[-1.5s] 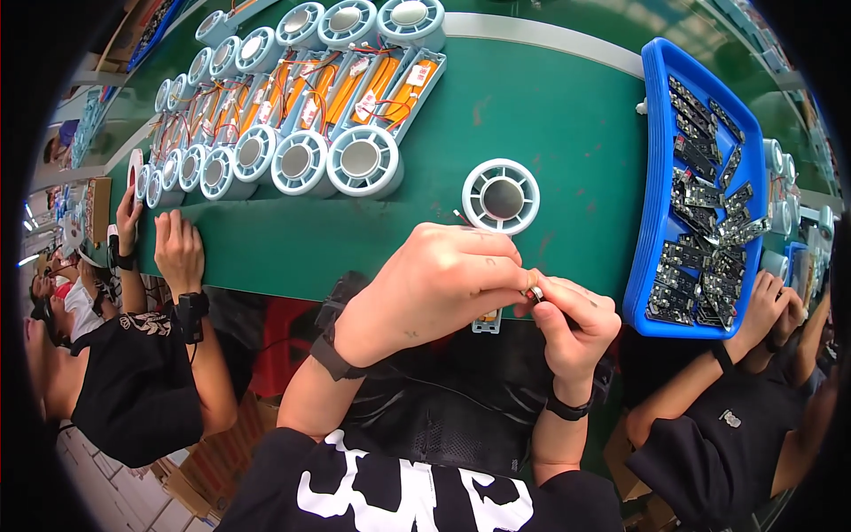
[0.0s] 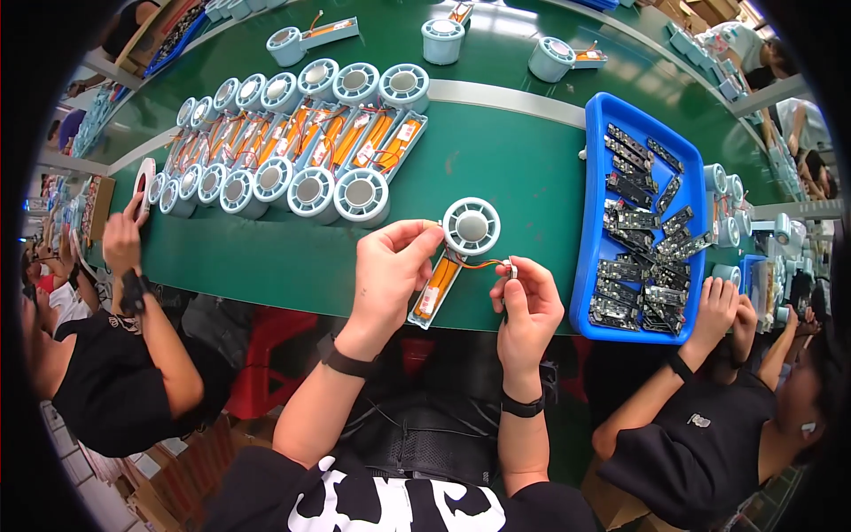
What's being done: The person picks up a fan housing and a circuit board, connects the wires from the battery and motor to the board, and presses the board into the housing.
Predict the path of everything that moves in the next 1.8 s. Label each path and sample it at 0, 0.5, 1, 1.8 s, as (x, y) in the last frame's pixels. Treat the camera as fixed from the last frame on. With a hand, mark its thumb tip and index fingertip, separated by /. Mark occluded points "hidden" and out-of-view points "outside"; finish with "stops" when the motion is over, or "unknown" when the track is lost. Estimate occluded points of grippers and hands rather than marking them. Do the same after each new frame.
small black circuit board: (512, 277) (506, 273) (511, 269) (492, 292)
left hand: (440, 236)/(442, 230) (451, 246)/(448, 238) (454, 264)/(458, 254) (472, 291)/(480, 277)
right hand: (507, 279)/(511, 257) (503, 279)/(504, 258) (506, 273)/(511, 254) (486, 299)/(494, 282)

